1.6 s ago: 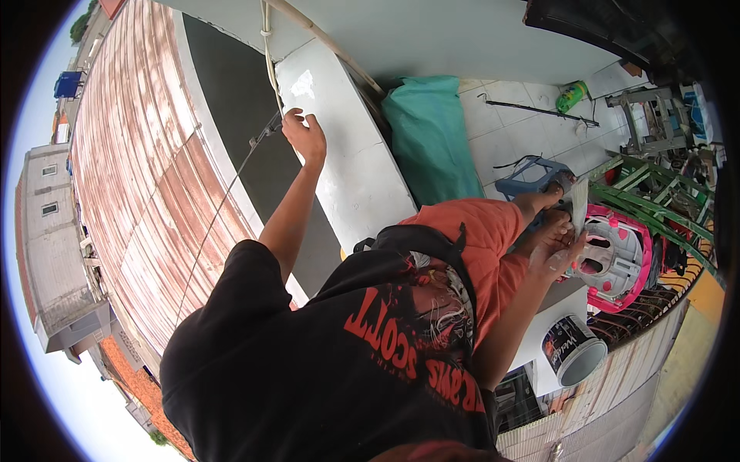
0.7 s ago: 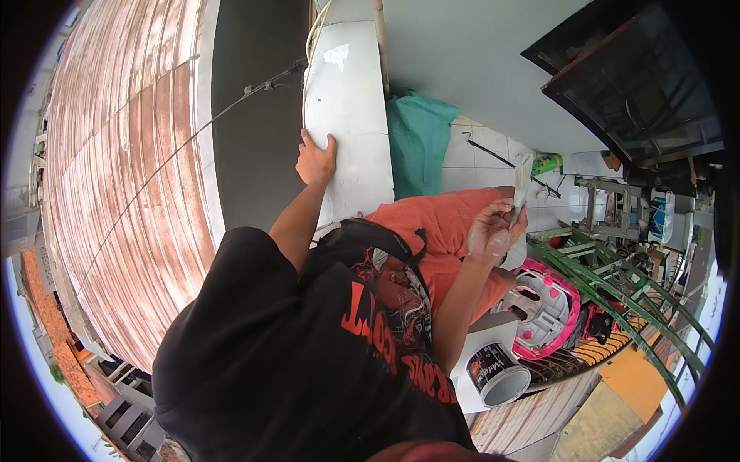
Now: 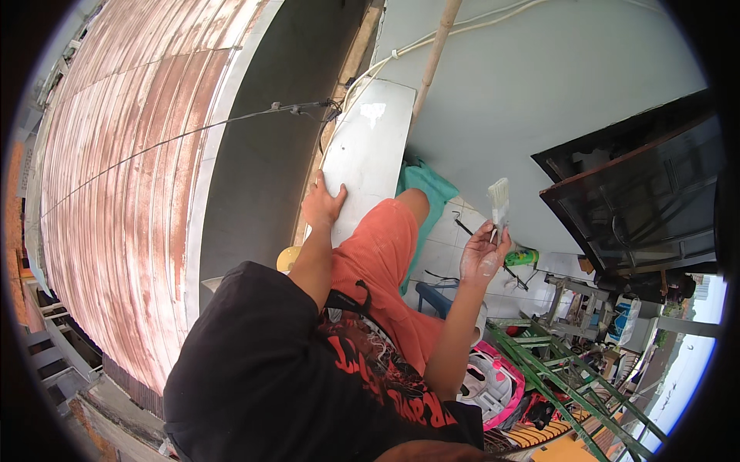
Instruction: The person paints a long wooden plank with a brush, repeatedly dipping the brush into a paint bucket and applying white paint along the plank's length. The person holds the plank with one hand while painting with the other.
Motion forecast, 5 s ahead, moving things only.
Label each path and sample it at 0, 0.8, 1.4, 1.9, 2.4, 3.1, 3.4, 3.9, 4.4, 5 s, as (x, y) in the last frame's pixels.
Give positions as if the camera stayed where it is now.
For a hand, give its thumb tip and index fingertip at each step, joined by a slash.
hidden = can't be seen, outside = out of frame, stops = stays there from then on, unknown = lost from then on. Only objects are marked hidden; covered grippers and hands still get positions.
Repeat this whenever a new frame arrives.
paintbrush with red-tipped handle: (499, 214) (435, 175) (406, 105) (382, 120) (399, 95) (382, 115) (384, 102) (384, 104) (388, 117) (396, 126)
right hand: (506, 228)/(500, 221) (445, 177)/(440, 178) (404, 105)/(405, 101) (386, 125)/(381, 121) (394, 99)/(392, 94) (383, 117)/(383, 113) (377, 103)/(378, 98) (378, 108)/(376, 103) (389, 119)/(386, 114) (401, 129)/(398, 128)

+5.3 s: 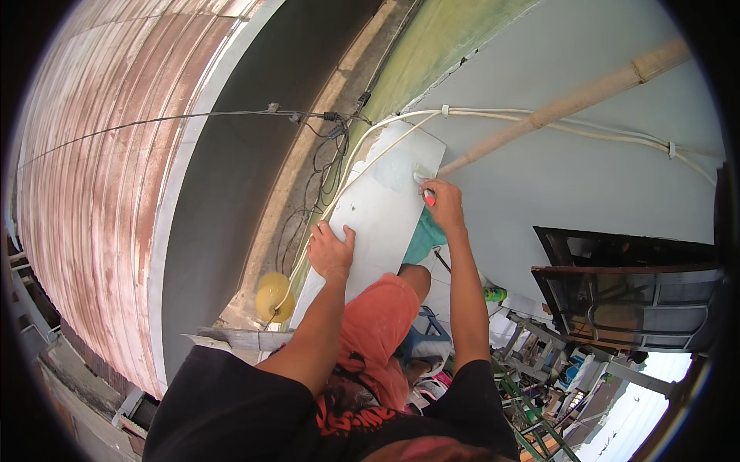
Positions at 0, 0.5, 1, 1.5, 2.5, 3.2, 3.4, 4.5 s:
paintbrush with red-tipped handle: (424, 188) (417, 197) (431, 200) (437, 195) (404, 182) (383, 179) (398, 171) (414, 189)
right hand: (426, 190)/(424, 185) (420, 203)/(418, 200) (433, 205)/(430, 203) (436, 199)/(435, 194) (394, 188)/(396, 182) (393, 187)/(387, 181) (396, 179)/(391, 173) (410, 198)/(406, 195)

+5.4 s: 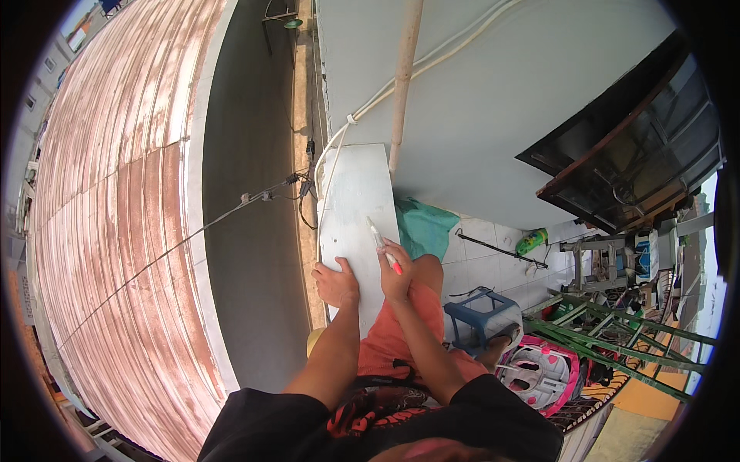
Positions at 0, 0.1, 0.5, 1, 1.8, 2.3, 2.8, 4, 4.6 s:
paintbrush with red-tipped handle: (383, 246) (388, 242) (388, 245) (405, 239) (531, 282) (566, 325) (573, 337) (562, 310) (578, 302)
long wooden plank: (401, 98) (401, 98) (401, 98) (401, 98) (484, 130) (539, 201) (570, 253) (554, 298) (559, 280)
left hand: (337, 256)/(321, 265) (334, 256)/(319, 267) (327, 254)/(313, 266) (279, 190)/(280, 189) (598, 36)/(561, 45) unknown
right hand: (382, 248)/(383, 247) (385, 245)/(388, 243) (393, 243)/(397, 243) (409, 242)/(410, 238) (533, 291)/(530, 282) (567, 334)/(566, 327) (571, 347)/(571, 341) (563, 322)/(561, 316) (578, 309)/(578, 302)

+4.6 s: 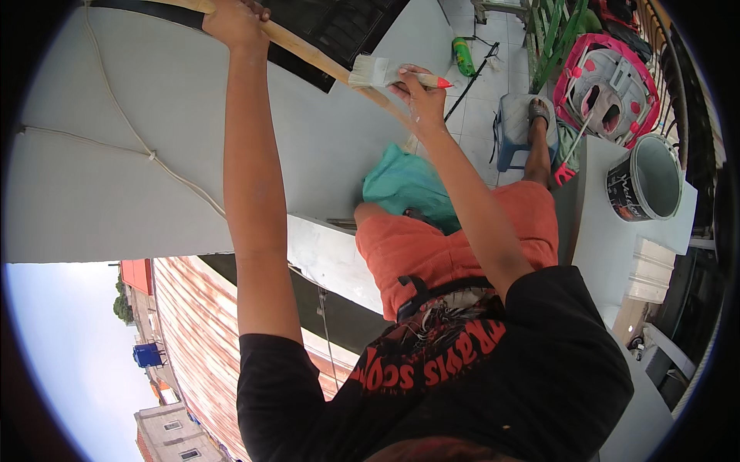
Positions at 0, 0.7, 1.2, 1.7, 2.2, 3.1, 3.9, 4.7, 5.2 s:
paintbrush with red-tipped handle: (395, 75) (425, 113) (400, 98) (378, 83) (371, 70) (441, 128) (418, 80) (424, 85) (420, 79)
long wooden plank: (376, 97) (372, 97) (357, 84) (335, 71) (332, 60) (383, 94) (392, 100) (369, 68) (381, 87)
left hand: outside/(230, 5) outside/(229, 10) outside/(232, 5) (190, 1)/(237, 11) outside outside/(248, 1) outside outside outside
right hand: (400, 75)/(401, 72) (420, 105)/(420, 102) (407, 96)/(407, 93) (390, 88)/(390, 84) (379, 77)/(378, 72) (438, 122)/(438, 120) (426, 82)/(426, 80) stops

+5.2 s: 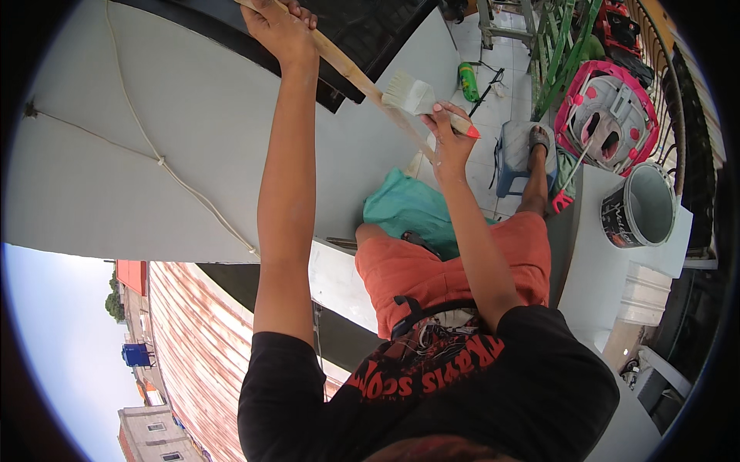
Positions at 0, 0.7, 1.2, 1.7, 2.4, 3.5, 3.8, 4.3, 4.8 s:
paintbrush with red-tipped handle: (428, 106) (439, 154) (489, 108) (673, 186) (657, 207) (679, 95) (469, 104) (448, 140) (443, 145)
long wooden plank: (390, 111) (377, 109) (383, 102) (378, 107) (364, 94) (366, 104) (372, 101) (383, 104) (383, 100)
left hand: outside/(274, 3) (221, 10)/(260, 17) outside outside outside outside outside outside outside
right hand: (436, 114)/(438, 111) (442, 151)/(444, 151) (491, 105)/(490, 103) (672, 173)/(681, 176) (651, 204)/(655, 210) (691, 104)/(686, 98) (479, 100)/(480, 100) (447, 135)/(449, 135) (447, 135)/(448, 136)

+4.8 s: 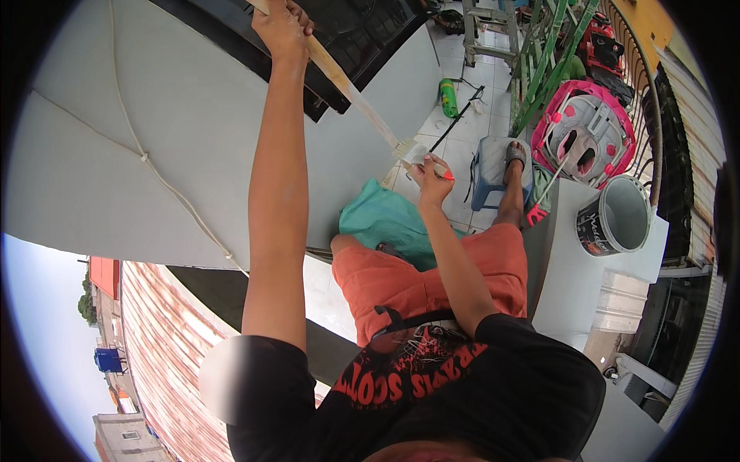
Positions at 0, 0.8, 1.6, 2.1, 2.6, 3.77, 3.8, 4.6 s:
paintbrush with red-tipped handle: (422, 159) (390, 102) (408, 153) (422, 160) (432, 173) (409, 132) (409, 132) (429, 140)
long wooden plank: (370, 113) (354, 77) (370, 110) (369, 113) (376, 121) (370, 111) (370, 108) (372, 119)
left hand: outside/(283, 5) outside outside/(282, 9) outside/(280, 7) outside outside outside outside/(273, 14)
right hand: (426, 149)/(426, 151) (398, 104)/(400, 101) (412, 151)/(411, 154) (427, 154)/(427, 161) (433, 159)/(432, 165) (424, 141)/(424, 147) (420, 135)/(420, 141) (434, 136)/(439, 140)

